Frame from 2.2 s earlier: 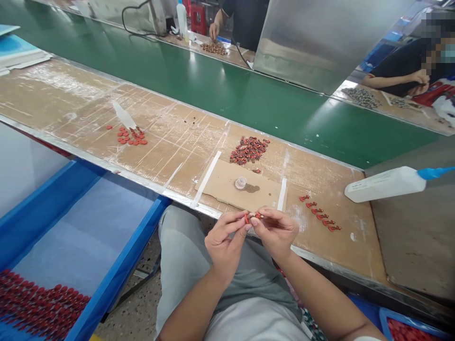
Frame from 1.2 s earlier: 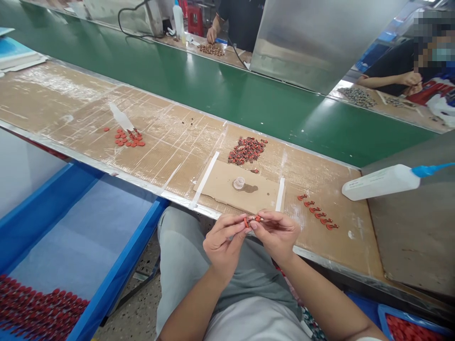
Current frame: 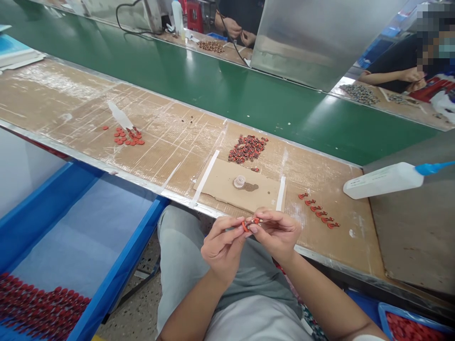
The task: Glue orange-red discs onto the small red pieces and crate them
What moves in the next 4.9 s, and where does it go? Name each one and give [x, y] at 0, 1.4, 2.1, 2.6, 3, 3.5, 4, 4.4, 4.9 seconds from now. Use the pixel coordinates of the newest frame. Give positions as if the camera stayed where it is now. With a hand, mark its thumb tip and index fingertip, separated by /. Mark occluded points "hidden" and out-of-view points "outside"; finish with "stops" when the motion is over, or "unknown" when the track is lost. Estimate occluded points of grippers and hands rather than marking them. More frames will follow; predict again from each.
small red figurine on orange-red disc: [250, 224] [253, 235] [255, 233] [256, 235] [256, 233] [267, 224] [306, 183] stops
left hand: [247, 233]/[245, 232] [251, 241]/[247, 241] [255, 242]/[250, 237] [257, 243]/[255, 238] [256, 241]/[252, 236] [255, 235]/[250, 225] [250, 225]/[249, 217] [252, 223]/[250, 215] [252, 222]/[250, 215]
right hand: [251, 227]/[257, 217] [254, 234]/[255, 223] [258, 236]/[257, 222] [256, 239]/[257, 222] [255, 236]/[256, 221] [270, 228]/[270, 215] [306, 183]/[307, 181] [306, 185]/[307, 180] [346, 228]/[349, 217]

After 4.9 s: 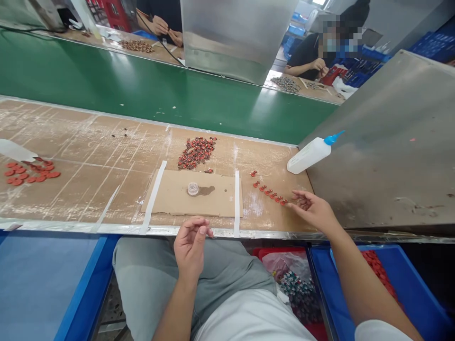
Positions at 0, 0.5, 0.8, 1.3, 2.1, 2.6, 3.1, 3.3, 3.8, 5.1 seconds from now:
small red figurine on orange-red disc: [284, 202] [287, 200] [286, 200] [300, 239] [271, 255] [272, 254] [265, 250] [267, 248] [265, 244] [255, 237]
small red figurine on orange-red disc: [278, 199] [280, 198] [280, 199] [295, 240] [265, 258] [264, 257] [251, 242] [243, 235] [243, 231] [239, 231]
left hand: [204, 230]/[202, 222] [216, 229]/[215, 222] [217, 229]/[217, 222] [249, 251]/[249, 239] [264, 270]/[259, 258] [261, 268]/[257, 255] [250, 252]/[247, 238] [239, 242]/[243, 235] [236, 235]/[246, 233] [239, 240]/[237, 230]
right hand: [291, 202]/[292, 192] [282, 202]/[282, 197] [284, 202]/[284, 199] [302, 243]/[308, 235] [277, 260]/[267, 246] [276, 260]/[266, 245] [266, 254]/[259, 239] [267, 251]/[260, 236] [264, 246]/[261, 232] [253, 244]/[253, 223]

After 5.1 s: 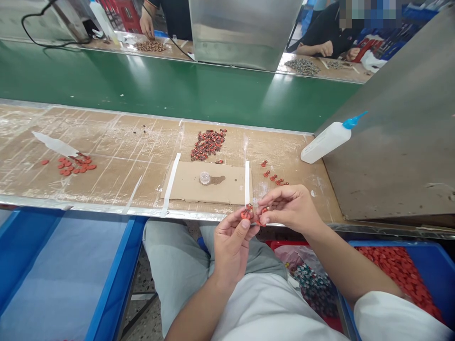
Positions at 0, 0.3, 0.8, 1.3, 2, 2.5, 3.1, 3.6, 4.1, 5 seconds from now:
small red figurine on orange-red disc: [262, 217] [266, 222] [270, 227] [270, 228] [259, 221] [247, 211] [244, 211] [247, 208] [243, 206] outside
small red figurine on orange-red disc: [247, 212] [245, 219] [243, 230] [242, 224] [245, 218] [241, 215] [238, 210] [242, 207] [237, 206] outside
bunch of red figurines on discs: [276, 179] [276, 179] [276, 179] [276, 179] [276, 179] [276, 179] [276, 179] [277, 176] [273, 172] outside
left hand: [247, 220]/[245, 211] [245, 228]/[242, 218] [244, 239]/[238, 226] [238, 230]/[240, 221] [246, 226]/[242, 216] [246, 223]/[240, 211] [238, 217]/[235, 209] [242, 214]/[238, 205] [238, 213]/[234, 204] outside
right hand: [260, 223]/[260, 205] [270, 231]/[267, 206] [276, 228]/[264, 210] [277, 231]/[263, 212] [259, 226]/[262, 209] [246, 220]/[248, 207] [287, 191]/[297, 178] [267, 181]/[275, 172] [264, 170]/[269, 173] outside/[11, 275]

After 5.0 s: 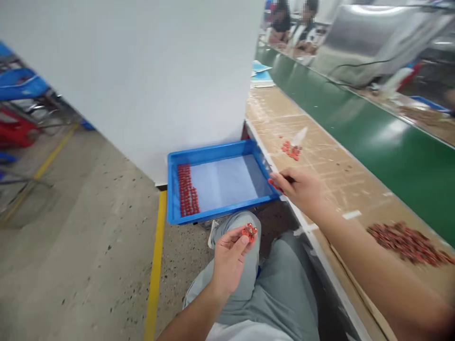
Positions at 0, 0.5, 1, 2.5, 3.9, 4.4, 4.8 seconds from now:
small red figurine on orange-red disc: [252, 233] [188, 200] [195, 186] hidden hidden hidden hidden
small red figurine on orange-red disc: [246, 231] [185, 200] [192, 186] hidden hidden hidden hidden
bunch of red figurines on discs: [276, 185] [211, 187] [213, 187] [196, 182] stops
left hand: [247, 238]/[246, 229] [186, 205]/[185, 201] [192, 189]/[192, 187] [232, 238]/[236, 227] stops
right hand: [273, 177]/[276, 184] [208, 187]/[214, 187] [211, 186]/[215, 183] [202, 184]/[200, 184] [205, 186]/[205, 184] [202, 179]/[197, 177] [199, 182]/[197, 179]

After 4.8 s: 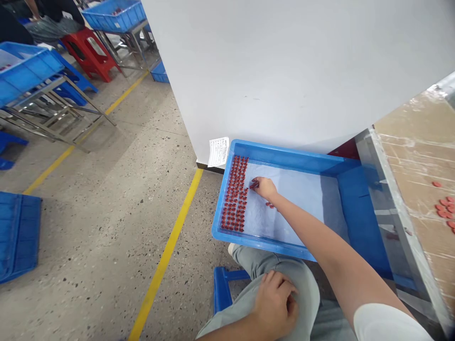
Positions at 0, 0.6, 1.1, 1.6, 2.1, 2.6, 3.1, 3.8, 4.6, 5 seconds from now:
right hand: [254, 188]/[252, 182] [251, 187]/[247, 182] [252, 186]/[247, 181] [269, 205]/[269, 199] [260, 194]/[257, 191] [255, 184]/[249, 180] [254, 183]/[247, 178] [251, 188]/[249, 185] stops

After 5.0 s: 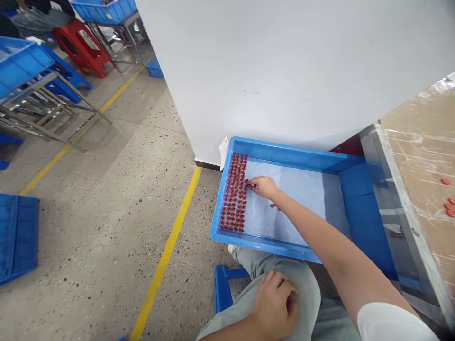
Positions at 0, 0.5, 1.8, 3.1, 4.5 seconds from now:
right hand: [249, 186]/[246, 184] [250, 186]/[247, 183] [249, 175]/[250, 174] [248, 182]/[247, 180] [251, 179]/[247, 177]

